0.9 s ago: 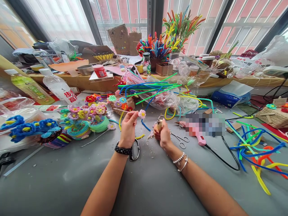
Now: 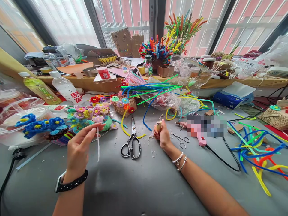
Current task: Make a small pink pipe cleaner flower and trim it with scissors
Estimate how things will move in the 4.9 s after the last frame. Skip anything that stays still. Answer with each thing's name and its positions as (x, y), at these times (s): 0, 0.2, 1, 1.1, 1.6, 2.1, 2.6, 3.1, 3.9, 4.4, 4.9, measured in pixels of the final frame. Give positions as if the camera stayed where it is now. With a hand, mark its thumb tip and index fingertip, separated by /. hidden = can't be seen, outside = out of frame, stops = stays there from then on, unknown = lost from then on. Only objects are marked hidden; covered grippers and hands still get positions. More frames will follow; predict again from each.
small pink pipe cleaner flower: (98, 122) (102, 124) (112, 130) (112, 130) (105, 125) (107, 127) (108, 133) (105, 134) (99, 137) stops
pale yellow lighter: (159, 126) (159, 126) (159, 127) (158, 126) (149, 120) (138, 119) (139, 125) stops
pink pipe cleaner: hidden hidden hidden hidden hidden hidden hidden hidden hidden (129, 77) (76, 5)
pink pipe cleaner: hidden hidden hidden hidden hidden hidden hidden hidden hidden (129, 78) (78, 9)
right hand: (161, 119)/(158, 133) (161, 119)/(158, 133) (164, 119)/(158, 133) (165, 119)/(156, 133) (147, 125)/(145, 126) (136, 124)/(139, 127) (144, 100)/(143, 101) (145, 97)/(144, 95) (146, 100)/(145, 94) (145, 101)/(145, 95) (140, 100)/(143, 91)

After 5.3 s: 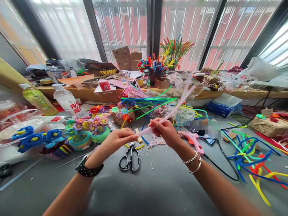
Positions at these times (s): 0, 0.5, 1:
pink pipe cleaner: (166, 119) (159, 136) (167, 136)
pink pipe cleaner: (168, 117) (168, 135) (163, 117)
left hand: (137, 137)/(136, 143) (133, 142)/(133, 148) (127, 138)/(126, 136)
right hand: (152, 121)/(148, 127) (176, 131)/(173, 134) (191, 127)/(186, 130)

